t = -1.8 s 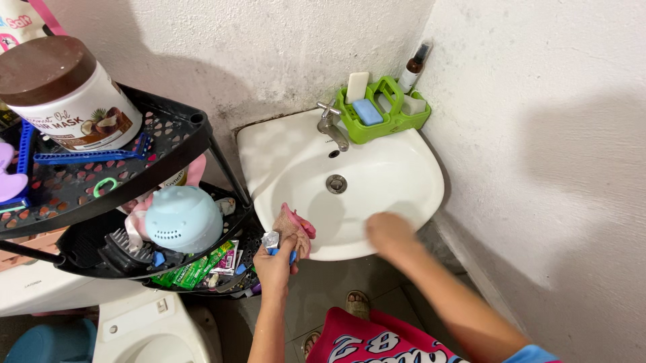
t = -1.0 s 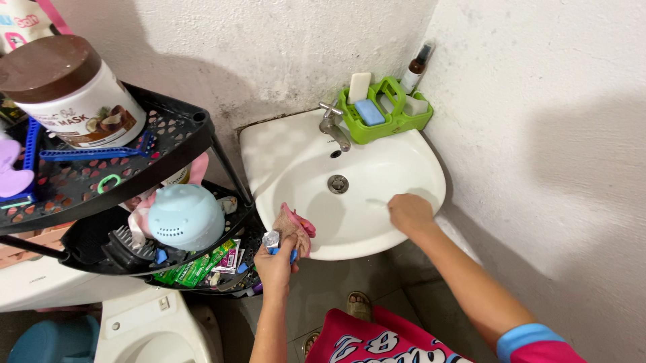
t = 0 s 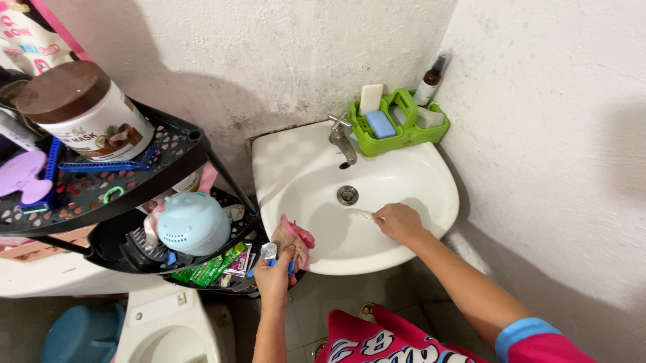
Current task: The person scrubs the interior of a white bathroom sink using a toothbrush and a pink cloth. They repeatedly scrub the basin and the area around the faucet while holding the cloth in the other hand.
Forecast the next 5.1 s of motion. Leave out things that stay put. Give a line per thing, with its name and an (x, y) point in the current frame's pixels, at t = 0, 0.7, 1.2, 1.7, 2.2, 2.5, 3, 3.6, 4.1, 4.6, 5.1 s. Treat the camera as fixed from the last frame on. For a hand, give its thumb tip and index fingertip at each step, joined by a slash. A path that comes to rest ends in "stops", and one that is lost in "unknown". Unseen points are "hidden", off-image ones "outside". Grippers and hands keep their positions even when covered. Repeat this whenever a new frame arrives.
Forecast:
white toothbrush: (369, 215) (341, 239) (337, 243) (344, 241) (345, 240) (361, 221) (371, 216) (369, 236) (389, 225) (393, 229) (406, 219)
pink cloth with blue tube: (289, 245) (289, 246) (289, 238) (293, 239) (292, 243) (292, 246) (293, 243) (318, 237) (309, 238) stops
left hand: (291, 247)/(286, 254) (290, 247)/(288, 254) (289, 240)/(287, 248) (293, 240)/(293, 245) (292, 244)/(290, 251) (294, 246)/(291, 251) (296, 246)/(291, 250) (322, 241)/(320, 242) (311, 239)/(310, 240) stops
right hand: (374, 223)/(371, 220) (344, 244)/(338, 238) (343, 247)/(337, 242) (349, 245)/(342, 240) (352, 244)/(347, 244) (367, 225)/(360, 221) (378, 228)/(375, 229) (378, 241)/(375, 239) (403, 228)/(403, 230) (409, 236)/(402, 237) (421, 223)/(416, 229)

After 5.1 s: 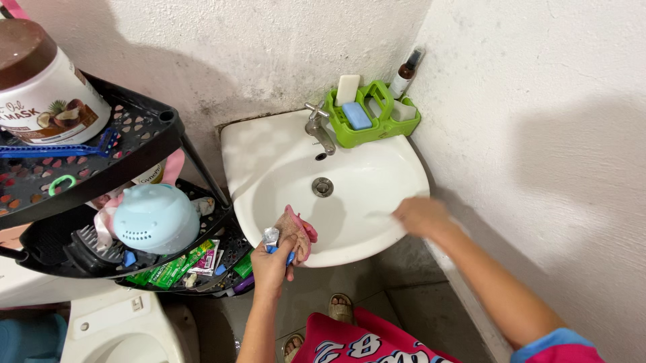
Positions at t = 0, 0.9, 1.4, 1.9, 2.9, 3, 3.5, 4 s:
white toothbrush: (389, 215) (395, 206) (355, 234) (359, 230) (360, 183) (377, 181) (367, 184) (349, 189)
pink cloth with blue tube: (292, 236) (288, 244) (296, 240) (287, 242) (276, 248) (277, 249) (276, 253) (275, 255)
left hand: (293, 236)/(290, 241) (290, 244)/(290, 245) (301, 237)/(294, 238) (291, 245)/(284, 244) (278, 248)/(277, 253) (278, 249)/(276, 254) (279, 254)/(272, 253) (277, 258)/(274, 260)
right hand: (404, 219)/(399, 224) (408, 208)/(403, 209) (367, 235)/(359, 233) (379, 225)/(368, 223) (377, 186)/(367, 185) (393, 183)/(383, 183) (379, 185)/(371, 185) (357, 189)/(349, 189)

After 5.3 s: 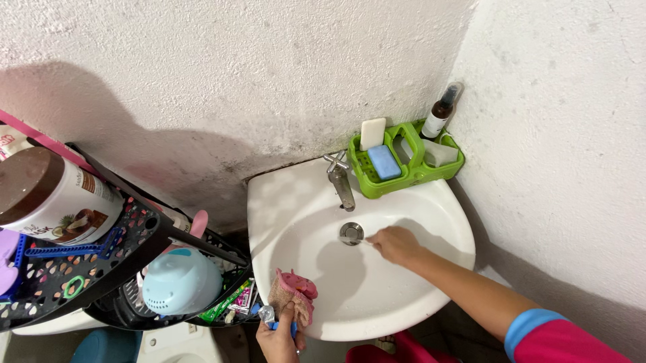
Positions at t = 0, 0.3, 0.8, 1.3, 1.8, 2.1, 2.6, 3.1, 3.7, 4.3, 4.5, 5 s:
white toothbrush: (362, 240) (365, 247) (358, 238) (402, 229) (440, 225) (444, 233) (437, 222) (431, 226) (423, 229) (456, 222) (453, 207) (446, 214)
pink cloth with blue tube: (291, 299) (290, 300) (291, 301) (289, 300) (286, 302) (285, 300) (284, 304) (284, 306) (261, 308) (270, 299) (273, 294) (393, 182)
left hand: (291, 304)/(289, 301) (291, 304)/(286, 300) (292, 305)/(290, 304) (290, 304)/(288, 303) (288, 303)/(284, 302) (287, 303)/(285, 304) (287, 307)/(285, 307) (286, 308)/(285, 312) (261, 315)/(260, 318) (270, 306)/(271, 307) (275, 304)/(276, 301) (382, 172)/(388, 178)
right hand: (373, 244)/(366, 241) (373, 249)/(371, 251) (373, 250)/(368, 250) (419, 234)/(416, 235) (455, 228)/(446, 227) (458, 231)/(450, 231) (453, 226)/(441, 227) (447, 229)/(436, 229) (440, 236)/(434, 236) (475, 233)/(459, 225) (468, 223)/(461, 211) (452, 226)/(443, 214)

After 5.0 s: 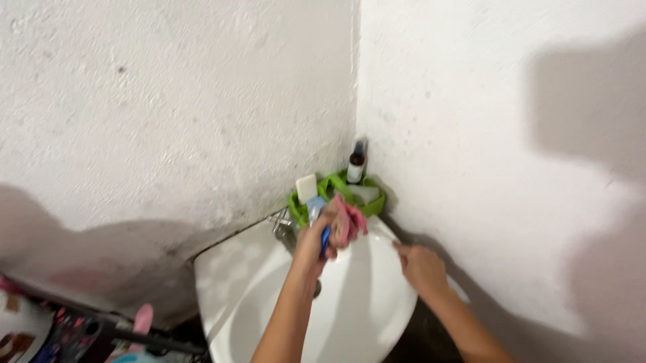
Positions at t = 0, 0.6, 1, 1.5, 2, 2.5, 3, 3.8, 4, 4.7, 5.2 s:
white toothbrush: (393, 242) (395, 237) (395, 235) (399, 234) (384, 225) (356, 214) (330, 212) (310, 228) (332, 210) (294, 205) (278, 200)
pink cloth with blue tube: (340, 222) (363, 194) (363, 190) (341, 180) (232, 231) (218, 259) (231, 261) (229, 261) (228, 263) (226, 273) (247, 331)
green soap caddy with toiletries: (336, 200) (344, 201) (347, 196) (331, 188) (227, 243) (213, 264) (229, 255) (228, 255) (227, 255) (224, 260) (224, 260)
left hand: (329, 214)/(336, 219) (356, 183)/(356, 197) (356, 185)/(358, 195) (331, 172)/(334, 185) (216, 227)/(225, 239) (204, 260)/(209, 273) (218, 260)/(221, 272) (219, 257)/(222, 266) (218, 259)/(220, 271) (223, 273)/(217, 269) (250, 329)/(242, 316)
right hand: (399, 252)/(391, 243) (403, 250)/(396, 238) (402, 249)/(395, 238) (407, 245)/(400, 235) (390, 237)/(384, 228) (361, 225)/(356, 216) (336, 222)/(330, 213) (320, 242)/(314, 230) (331, 226)/(327, 216) (284, 224)/(306, 223) (278, 225)/(289, 216)

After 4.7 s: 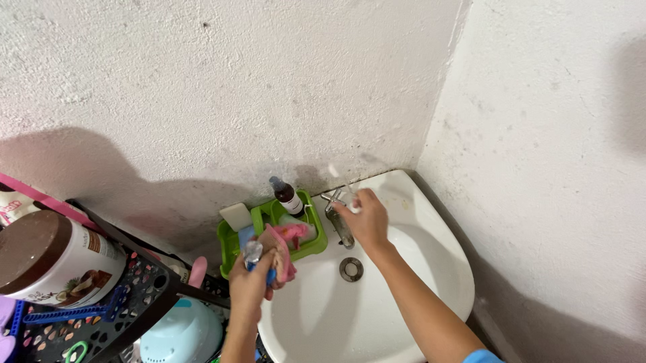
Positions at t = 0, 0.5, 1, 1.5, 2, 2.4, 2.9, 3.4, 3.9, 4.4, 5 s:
white toothbrush: (346, 190) (329, 182) (357, 261) (374, 198) (357, 271) (368, 221) (338, 194) (357, 200) (379, 213) (371, 213) (389, 184)
pink cloth with blue tube: (275, 252) (289, 309) (288, 309) (291, 306) (291, 305) (290, 305) (291, 305) (292, 307) (298, 309) (314, 323) (313, 319)
left hand: (273, 251)/(265, 245) (293, 308)/(285, 293) (296, 315)/(280, 294) (301, 315)/(283, 292) (302, 313)/(283, 292) (300, 314)/(281, 293) (300, 312)/(282, 293) (302, 313)/(282, 294) (308, 316)/(289, 296) (328, 315)/(314, 295) (332, 312)/(317, 294)
right hand: (334, 208)/(357, 210) (326, 207)/(339, 200) (368, 246)/(356, 243) (377, 175)/(369, 180) (360, 257)/(349, 254) (373, 208)/(363, 203) (336, 204)/(342, 191) (346, 205)/(363, 191) (390, 224)/(384, 215) (389, 219)/(371, 209) (400, 192)/(386, 186)

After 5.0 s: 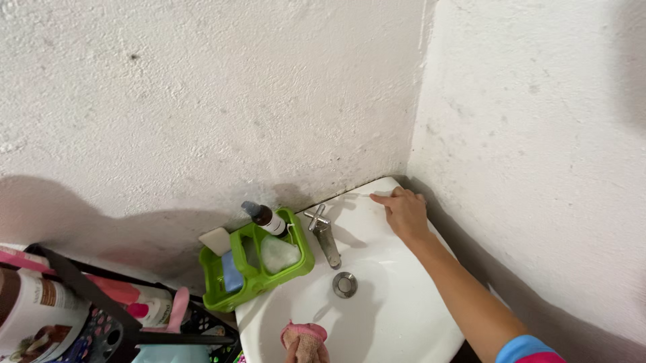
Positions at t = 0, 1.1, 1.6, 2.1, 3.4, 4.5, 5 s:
white toothbrush: (371, 197) (331, 210) (347, 208) (352, 208) (331, 204) (346, 204) (324, 215)
pink cloth with blue tube: (305, 343) (296, 347) (296, 346) (299, 348) (356, 293) (356, 335) (360, 310)
left hand: (324, 334)/(309, 315) (320, 335)/(306, 316) (321, 336)/(307, 317) (324, 336)/(309, 317) (363, 307)/(324, 260) (351, 343)/(343, 317) (360, 312)/(341, 276)
right hand: (384, 204)/(369, 199) (345, 213)/(328, 210) (362, 215)/(350, 211) (365, 211)/(352, 213) (347, 209)/(331, 205) (362, 209)/(348, 204) (341, 215)/(327, 213)

